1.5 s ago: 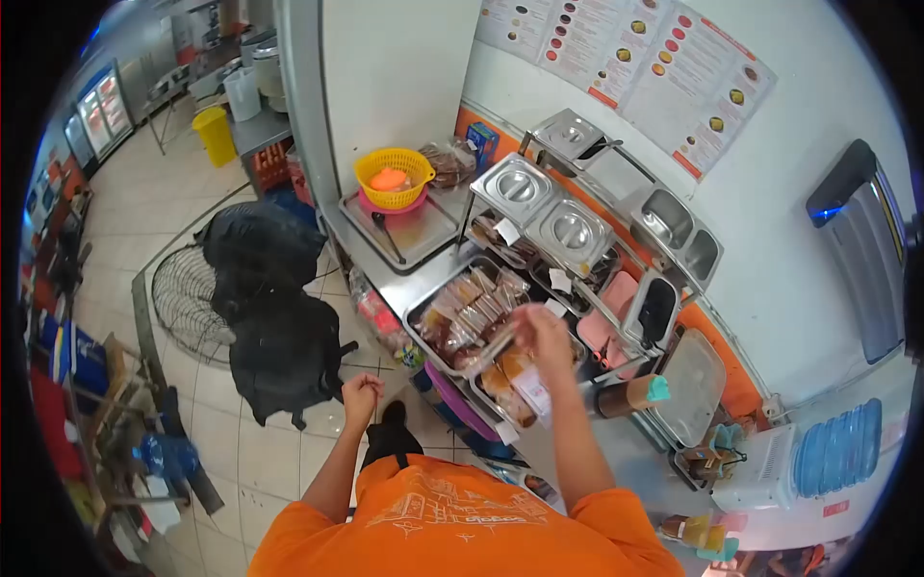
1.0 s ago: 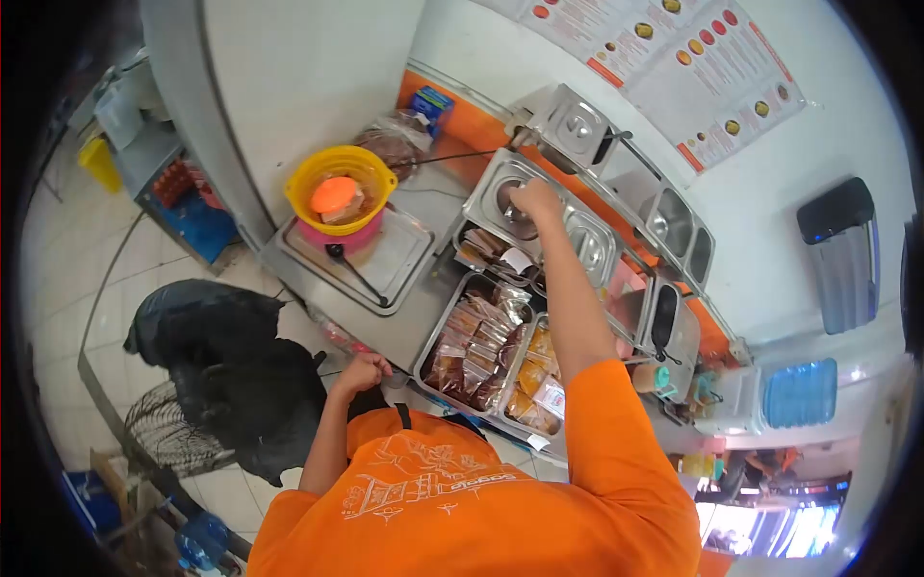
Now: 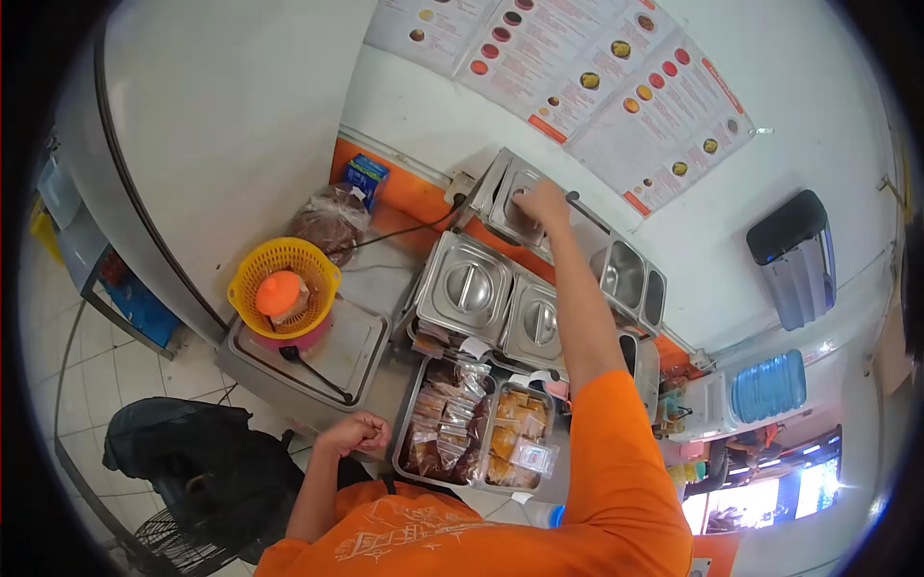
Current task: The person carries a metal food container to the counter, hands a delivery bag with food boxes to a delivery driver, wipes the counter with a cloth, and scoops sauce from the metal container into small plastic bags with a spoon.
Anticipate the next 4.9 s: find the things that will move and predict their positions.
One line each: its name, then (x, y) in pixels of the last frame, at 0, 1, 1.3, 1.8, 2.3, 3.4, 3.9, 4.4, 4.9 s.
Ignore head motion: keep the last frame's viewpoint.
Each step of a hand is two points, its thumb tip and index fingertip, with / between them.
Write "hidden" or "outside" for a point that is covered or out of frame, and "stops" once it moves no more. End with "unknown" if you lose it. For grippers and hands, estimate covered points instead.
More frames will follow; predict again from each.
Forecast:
lidded metal food container: (515, 199) (525, 204) (525, 204) (540, 215) (574, 199) outside outside outside outside
left hand: (377, 444)/(384, 444) (454, 256)/(466, 270) (466, 215)/(482, 223) (508, 188)/(497, 194) (550, 157)/(538, 170) (653, 550)/(639, 554) outside outside outside
right hand: (522, 194)/(538, 198) (570, 229)/(562, 240) (562, 226)/(565, 236) (578, 229)/(574, 238) (610, 210)/(600, 213) outside outside outside outside

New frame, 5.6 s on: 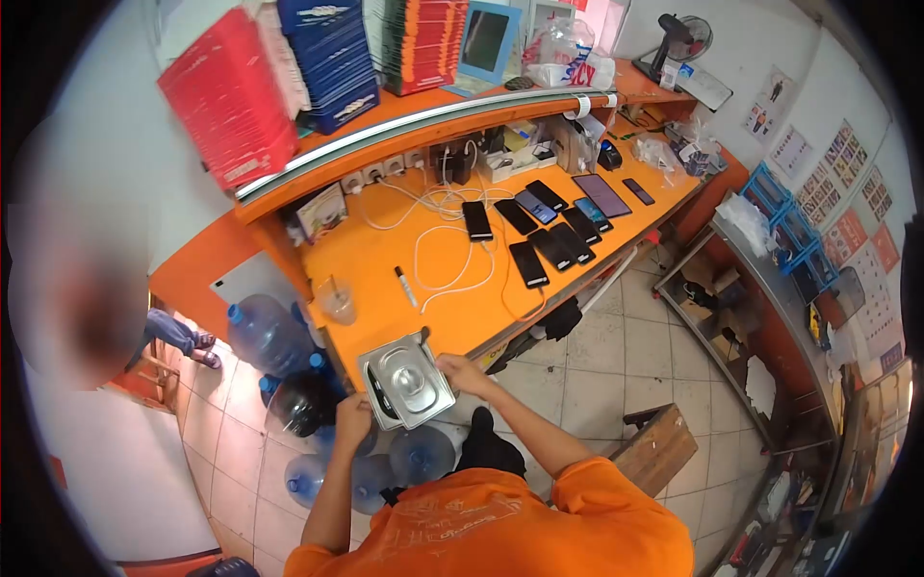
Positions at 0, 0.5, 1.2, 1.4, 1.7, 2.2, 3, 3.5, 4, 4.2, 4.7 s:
lidded metal food container: (406, 382) (394, 355) stops
black smartphone: (476, 221) (476, 221) (476, 221) (476, 221) (476, 221) (476, 221) (476, 221) (470, 225) (486, 203) (517, 197) (528, 200)
black smartphone: (515, 216) (515, 216) (515, 216) (515, 216) (515, 216) (512, 216) (548, 194) stops
smartphone with white lit screen: (536, 206) (536, 206) (536, 206) (536, 206) (536, 206) (536, 204) (562, 192) stops
black smartphone: (546, 195) (546, 195) (546, 195) (546, 195) (546, 195) (544, 195) (573, 196) (575, 181) stops
black smartphone with label: (528, 264) (528, 264) (536, 256) (538, 254) (554, 249) stops
black smartphone with label: (552, 250) (552, 250) (552, 250) (555, 246) (571, 241) stops
black smartphone with label: (572, 242) (572, 242) (572, 242) (577, 239) (589, 235) stops
black smartphone with label: (582, 225) (582, 225) (582, 225) (583, 224) (593, 225) (601, 219) stops
smartphone with teal lit screen: (593, 215) (593, 215) (592, 217) (593, 214) (605, 212) stops
left hand: (361, 409)/(372, 402) (354, 367)/(360, 358) (527, 264)/(527, 264) (535, 264)/(531, 262) (552, 266)/(546, 257) (514, 231)/(504, 218) (549, 206)/(539, 185) (476, 235)/(451, 222) (502, 216)/(483, 210) (533, 208)/(513, 203) (535, 205)/(524, 211)
right hand: (435, 363)/(434, 368) (437, 337)/(437, 343) (613, 219)/(609, 229) (611, 217)/(611, 225) (624, 217)/(623, 225) (560, 193)/(559, 186) (580, 181)/(581, 188) (585, 183)/(583, 179) (630, 200)/(630, 195) (642, 206)/(642, 201) (649, 215)/(648, 211)

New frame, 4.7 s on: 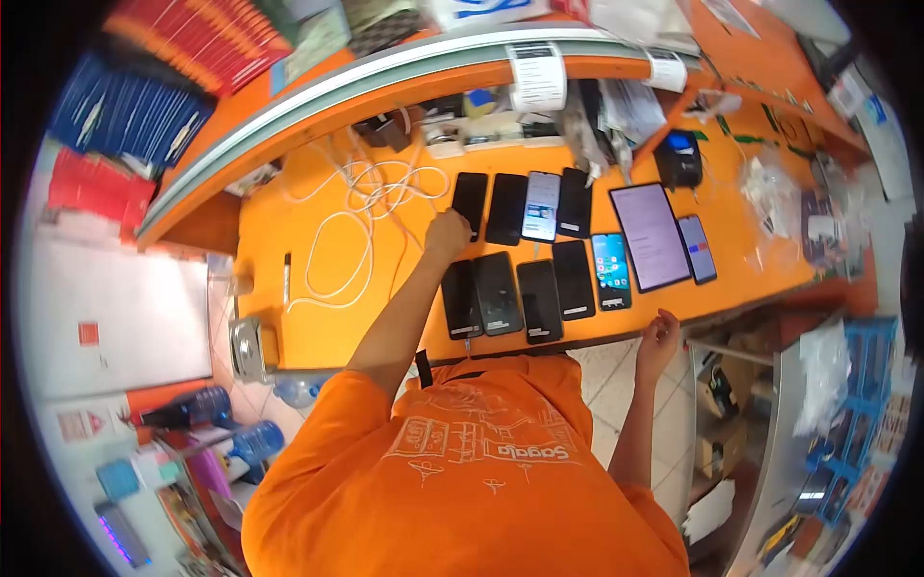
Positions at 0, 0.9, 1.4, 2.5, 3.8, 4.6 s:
left hand: (466, 219)/(451, 220) (443, 381)/(441, 365) (513, 428)/(520, 426) (659, 384)/(653, 382) unknown
right hand: (655, 321)/(659, 311) (439, 369)/(430, 377) (551, 444)/(552, 449) (720, 431)/(713, 431) unknown

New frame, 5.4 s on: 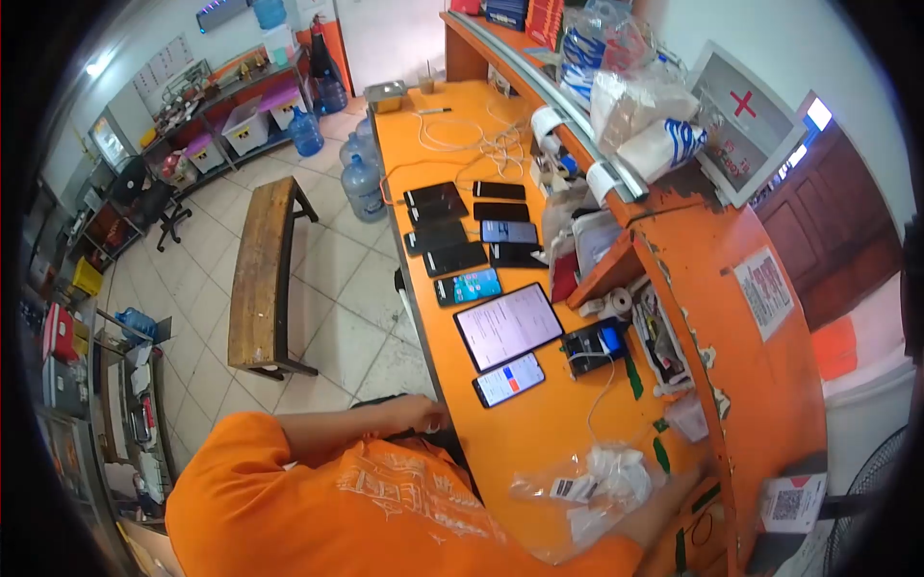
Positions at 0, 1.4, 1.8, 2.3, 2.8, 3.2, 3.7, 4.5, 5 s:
pack of small plastic bags: hidden (256, 541) (146, 479) (134, 510) (126, 526) (147, 553) (150, 544) (158, 525) (206, 485)
small white digital scale: hidden (158, 567) (158, 567) (158, 567) (158, 567) (158, 567) (139, 545) (184, 523) (246, 472)
left hand: (431, 423)/(442, 425) (289, 516)/(279, 514) (103, 515)/(102, 516) unknown
right hand: (721, 437)/(724, 439) (245, 527)/(245, 523) (139, 475)/(142, 475) (125, 518)/(131, 518) (137, 550)/(137, 552) (154, 561)/(160, 576) (132, 538)/(142, 555) (170, 520)/(187, 532) (228, 467)/(239, 472)

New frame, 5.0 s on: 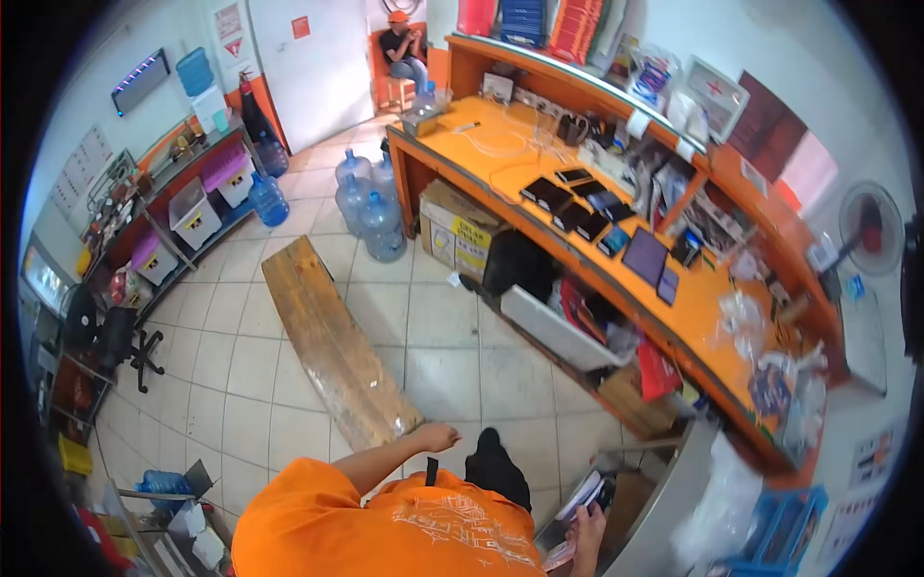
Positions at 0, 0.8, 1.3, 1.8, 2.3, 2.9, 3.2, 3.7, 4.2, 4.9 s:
pack of small plastic bags: (559, 555) (477, 171) (467, 137) (399, 89) (405, 86) (458, 100) (467, 104) (484, 109) (474, 117) (494, 112)
small white digital scale: (582, 496) (462, 163) (452, 144) stops
left hand: (458, 443)/(451, 443) (366, 289)/(366, 302) (390, 153)/(389, 159) (399, 84)/(403, 84) (407, 81)/(406, 81) (458, 99)/(457, 99) (463, 106)/(462, 106) (473, 110)/(471, 109) (472, 118)/(469, 124) (459, 97)/(458, 88)
right hand: (579, 504)/(580, 502) (457, 156)/(477, 152) (454, 120)/(468, 128) (411, 90)/(411, 90) (407, 90)/(408, 89) (457, 103)/(459, 105) (466, 107)/(468, 110) (474, 111)/(477, 111) (469, 118)/(474, 117) (497, 114)/(499, 114)

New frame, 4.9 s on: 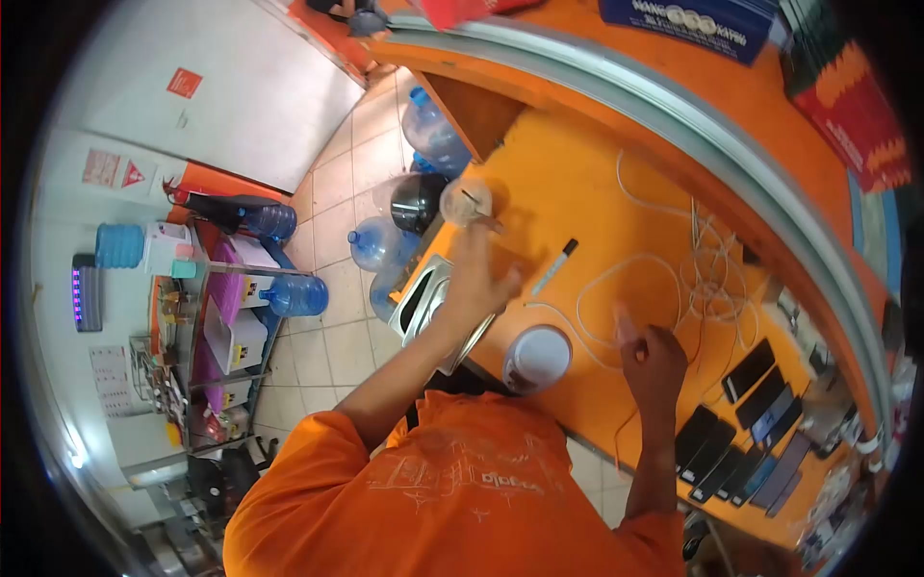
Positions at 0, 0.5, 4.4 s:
pack of small plastic bags: (627, 326) (632, 325) (655, 337)
plastic cup with straw: (468, 203) (444, 205) hidden
left hand: (520, 269)/(505, 237) (460, 209)/(424, 175) (419, 379)/(426, 379)
right hand: (634, 341)/(641, 347) (610, 330)/(611, 329) unknown

